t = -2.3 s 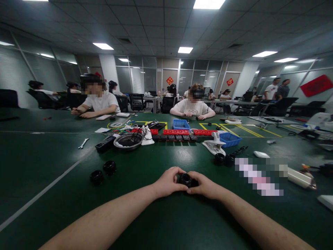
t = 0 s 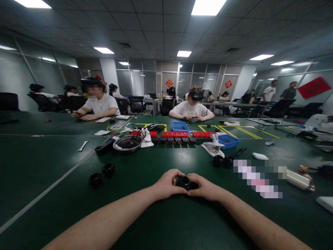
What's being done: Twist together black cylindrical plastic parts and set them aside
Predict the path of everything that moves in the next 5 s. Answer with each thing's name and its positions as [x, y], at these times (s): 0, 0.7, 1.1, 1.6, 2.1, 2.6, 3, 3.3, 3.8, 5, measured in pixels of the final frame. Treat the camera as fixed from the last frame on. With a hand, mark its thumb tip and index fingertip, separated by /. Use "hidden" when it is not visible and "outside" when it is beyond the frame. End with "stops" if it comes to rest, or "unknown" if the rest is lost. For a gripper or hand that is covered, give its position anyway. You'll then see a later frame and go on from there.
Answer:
right hand: [187, 194]/[183, 187] [186, 194]/[187, 186] [180, 193]/[185, 183] [186, 194]/[184, 186] [183, 192]/[187, 185] [184, 193]/[182, 184] [186, 193]/[184, 186] [184, 193]/[188, 185] [183, 194]/[183, 183] [181, 192]/[184, 182]

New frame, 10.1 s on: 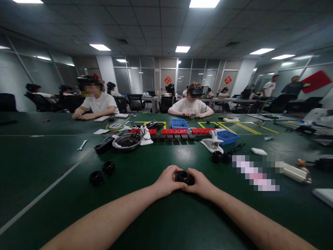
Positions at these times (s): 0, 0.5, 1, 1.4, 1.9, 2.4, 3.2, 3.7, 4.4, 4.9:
black threaded plastic fitting: [183, 178] [183, 178] [183, 179] [183, 178] [183, 179] [183, 179] [181, 180] [180, 177] [177, 176] [182, 187]
black plastic ring nut: [184, 176] [183, 175] [184, 176] [183, 175] [184, 176] [184, 176] [183, 176] [190, 166] [191, 173] [192, 173]
left hand: [186, 186]/[182, 174] [185, 185]/[184, 173] [185, 186]/[184, 173] [186, 185]/[182, 173] [185, 186]/[184, 173] [186, 187]/[184, 174] [188, 191]/[182, 169] [186, 188]/[181, 177] [183, 186]/[177, 174] [188, 203]/[177, 185]
right hand: [183, 187]/[187, 180] [184, 189]/[182, 181] [186, 188]/[185, 182] [182, 187]/[187, 182] [185, 189]/[184, 181] [187, 188]/[187, 182] [186, 176]/[187, 168] [187, 172]/[187, 163] [194, 174]/[193, 163] [183, 195]/[185, 188]

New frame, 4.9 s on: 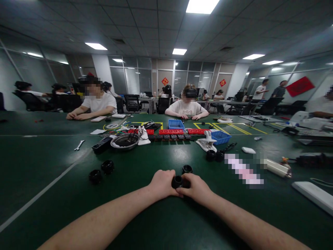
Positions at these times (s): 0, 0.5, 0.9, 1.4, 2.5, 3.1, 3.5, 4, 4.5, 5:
black threaded plastic fitting: [178, 182] [213, 181] [217, 165] [215, 162] stops
black plastic ring nut: [187, 170] [187, 170] [187, 170] [187, 170] [225, 153] [217, 158] [220, 156] stops
black cylindrical fitting with nut: [107, 167] [107, 167] [107, 167] [107, 167] [107, 167] [107, 167] [107, 167] [107, 167] [119, 165] [169, 182]
left hand: [184, 196]/[174, 181] [188, 203]/[184, 184] [187, 197]/[184, 183] [185, 193]/[179, 186] [184, 190]/[178, 188] [183, 190]/[177, 187] [173, 170]/[166, 170] [106, 161]/[101, 154] [121, 167]/[120, 162] [169, 190]/[174, 178]
right hand: [179, 190]/[181, 184] [212, 185]/[214, 182] [215, 168]/[217, 166] [190, 176]/[195, 163] [219, 155]/[222, 149] [214, 161]/[214, 153] [181, 185]/[183, 187] [184, 179]/[184, 183] [186, 179]/[186, 182] [179, 200]/[173, 180]

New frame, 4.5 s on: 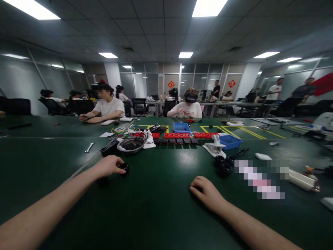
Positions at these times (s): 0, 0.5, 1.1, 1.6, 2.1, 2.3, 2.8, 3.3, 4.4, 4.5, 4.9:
black cylindrical fitting with nut: [124, 169] [173, 190] [178, 191] [179, 189] stops
left hand: [125, 172]/[125, 166] [174, 199]/[179, 186] [179, 200]/[176, 186] [180, 196]/[180, 184] [180, 198]/[182, 185] [180, 198]/[181, 185] [180, 198]/[180, 185] [180, 200]/[181, 187] [180, 198]/[181, 183] [181, 198]/[182, 184] [181, 198]/[179, 184]
right hand: [191, 187]/[192, 190] [184, 211]/[177, 188] [178, 205]/[184, 194] [179, 205]/[179, 189] [181, 204]/[182, 192] [180, 203]/[184, 191] [180, 206]/[178, 188] [184, 203]/[180, 193] [185, 201]/[180, 191] [185, 201]/[180, 193] [181, 202]/[185, 192]

